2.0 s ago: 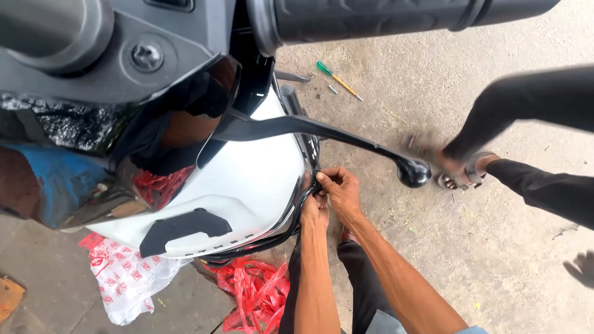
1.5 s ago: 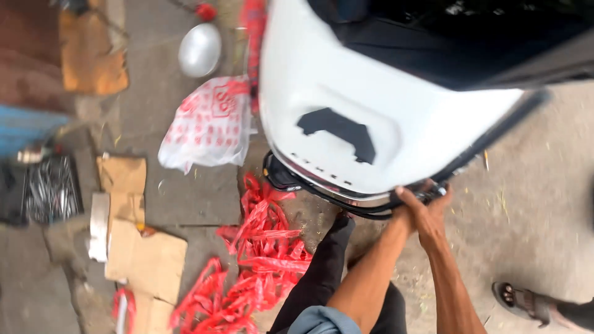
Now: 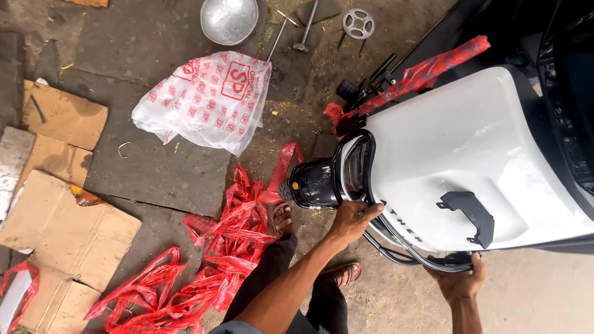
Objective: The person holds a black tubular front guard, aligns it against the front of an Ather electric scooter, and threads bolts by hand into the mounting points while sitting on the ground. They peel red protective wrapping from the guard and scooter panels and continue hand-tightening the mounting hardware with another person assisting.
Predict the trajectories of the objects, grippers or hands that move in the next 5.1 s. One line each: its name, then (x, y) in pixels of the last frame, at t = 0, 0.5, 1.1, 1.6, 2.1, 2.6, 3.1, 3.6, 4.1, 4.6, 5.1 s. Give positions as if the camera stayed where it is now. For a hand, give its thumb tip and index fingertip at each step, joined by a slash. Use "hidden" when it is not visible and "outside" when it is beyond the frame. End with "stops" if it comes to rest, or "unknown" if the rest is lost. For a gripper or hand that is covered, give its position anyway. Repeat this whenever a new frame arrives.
black tubular front guard: (375, 209) (379, 201) (358, 187) (351, 197) (344, 198) (337, 193) (334, 187) (334, 186) (333, 189) (334, 187) (347, 182)
silver bolt with washer: hidden hidden hidden (367, 195) (351, 135) (344, 126) hidden hidden hidden hidden hidden
left hand: (382, 205)/(377, 216) (346, 172)/(369, 199) (337, 179)/(356, 207) (359, 190)/(353, 215) (353, 194)/(341, 216) (347, 188)/(338, 215) (350, 191)/(340, 217) (351, 189)/(342, 216) (351, 191)/(337, 216) (354, 190)/(340, 215) (360, 189)/(343, 212)
right hand: (474, 254)/(451, 245) (381, 231)/(382, 225) (354, 210)/(350, 198) (376, 199)/(376, 194) (351, 138)/(351, 129) (342, 123)/(344, 119) (334, 133)/(338, 127) (334, 128)/(343, 128) (338, 127)/(346, 130) (335, 125)/(345, 128) (335, 127)/(344, 123)

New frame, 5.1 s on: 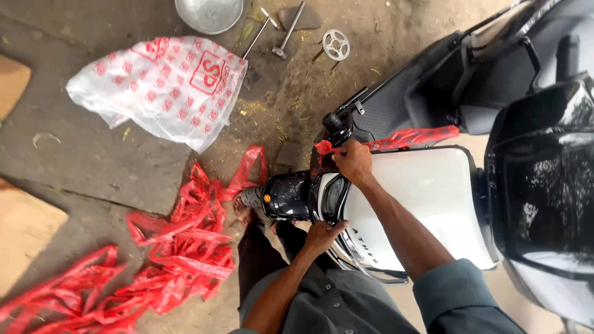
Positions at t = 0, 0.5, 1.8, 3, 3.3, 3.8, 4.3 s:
black tubular front guard: (336, 215) (365, 239) (402, 255) (386, 214) (383, 212) (384, 218) (380, 217)
silver bolt with washer: hidden (360, 156) (360, 156) (367, 144) (369, 140) stops
left hand: (345, 225)/(323, 243) (307, 173)/(345, 186) (358, 149)/(354, 154) (369, 134)/(377, 138) (368, 133)/(379, 136) (365, 137)/(374, 139) (365, 135)/(374, 140)
right hand: (335, 158)/(344, 156) (365, 188)/(368, 184) (378, 173)/(376, 168) (377, 144)/(368, 145) (378, 151)/(366, 146) (381, 146)/(370, 140) (385, 144)/(372, 137)

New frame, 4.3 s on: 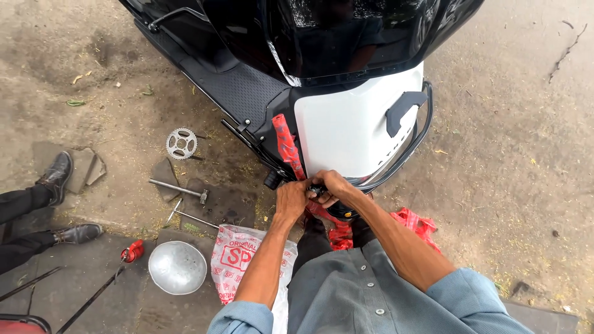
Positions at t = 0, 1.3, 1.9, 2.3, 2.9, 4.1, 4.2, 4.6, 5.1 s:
black tubular front guard: (390, 170) (396, 166) (397, 167) (398, 167) (395, 165) (396, 164) (397, 165) (394, 166) (392, 156)
left hand: (312, 191)/(313, 179) (315, 190)/(315, 175) (313, 189)/(314, 181) (315, 191)/(313, 185) (314, 192)/(312, 180) (311, 191)/(312, 179) (313, 192)/(310, 186) (311, 192)/(312, 181) (273, 187)/(294, 183)
right hand: (316, 173)/(311, 182) (314, 192)/(316, 195) (317, 193)/(317, 196) (322, 188)/(319, 194) (322, 186)/(319, 191) (322, 188)/(313, 185) (323, 191)/(319, 195) (327, 188)/(317, 183) (330, 190)/(326, 183)

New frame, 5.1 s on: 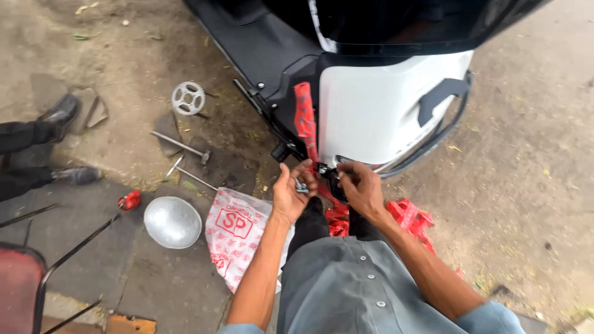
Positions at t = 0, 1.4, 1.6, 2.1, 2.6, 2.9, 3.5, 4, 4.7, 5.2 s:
black tubular front guard: (413, 156) (411, 156) (410, 158) (402, 161) (399, 158) (402, 154) (398, 153) (400, 151) stops
left hand: (285, 168)/(308, 168) (319, 181)/(314, 162) (320, 177)/(317, 166) (319, 177)/(315, 164) (321, 177)/(318, 168) (317, 173)/(316, 163) (322, 175)/(315, 170) (319, 174)/(314, 163) stops
right hand: (343, 180)/(339, 173) (328, 167)/(330, 160) (321, 165)/(324, 164) (324, 164)/(332, 171) (324, 163)/(330, 166) (326, 160)/(334, 165) (331, 162)/(335, 165) (331, 173)/(326, 165) stops

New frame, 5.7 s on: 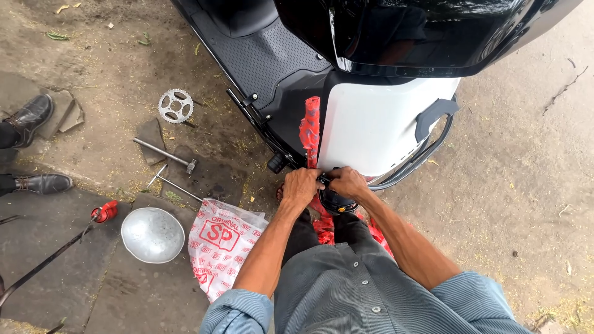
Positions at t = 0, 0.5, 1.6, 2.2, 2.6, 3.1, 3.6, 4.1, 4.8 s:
black tubular front guard: (408, 167) (411, 168) (412, 163) (405, 161) (401, 157) (389, 154) stops
handful of silver nuts and bolts: hidden hidden (301, 203) (288, 211) (297, 224) (302, 234) (307, 242) hidden hidden
left hand: (323, 185)/(320, 176) (323, 185)/(317, 179) (288, 179)/(308, 182) (284, 196)/(298, 193) (287, 203)/(303, 206) (305, 236)/(314, 233) (309, 228)/(321, 230) (318, 168)/(318, 170) (313, 178)/(311, 181)
right hand: (334, 186)/(328, 181) (334, 188)/(328, 179) (338, 183)/(339, 173) (329, 169)/(328, 172) (326, 160)/(341, 161) (310, 271)/(306, 262) (333, 252)/(329, 245) (329, 170)/(323, 175) (325, 180)/(326, 173)

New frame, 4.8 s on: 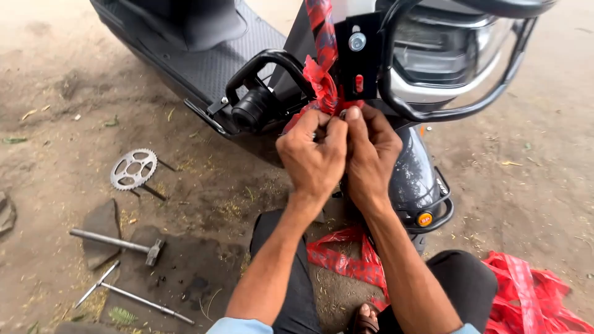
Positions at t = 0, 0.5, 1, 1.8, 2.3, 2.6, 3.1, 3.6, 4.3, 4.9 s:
silver bolt with washer: (343, 114) (326, 134) (322, 201) (378, 104) (357, 77) (355, 85) (355, 87) (355, 87) hidden hidden
handful of silver nuts and bolts: hidden hidden hidden hidden hidden (332, 149) (334, 159) (340, 200) hidden hidden
left hand: (335, 112)/(331, 127) (319, 132)/(319, 141) (324, 199)/(323, 209) (341, 96)/(345, 115) (336, 108)/(348, 108) (333, 125)/(339, 130) (316, 130)/(349, 129) (322, 164)/(363, 178) unknown
right hand: (361, 112)/(356, 104) (337, 132)/(332, 132) (331, 208)/(342, 194) (377, 108)/(366, 93) (353, 85)/(364, 77) (353, 90)/(371, 93) (354, 102)/(370, 99) (349, 209)/(348, 193) (390, 97)/(378, 97) (379, 80)/(372, 82)

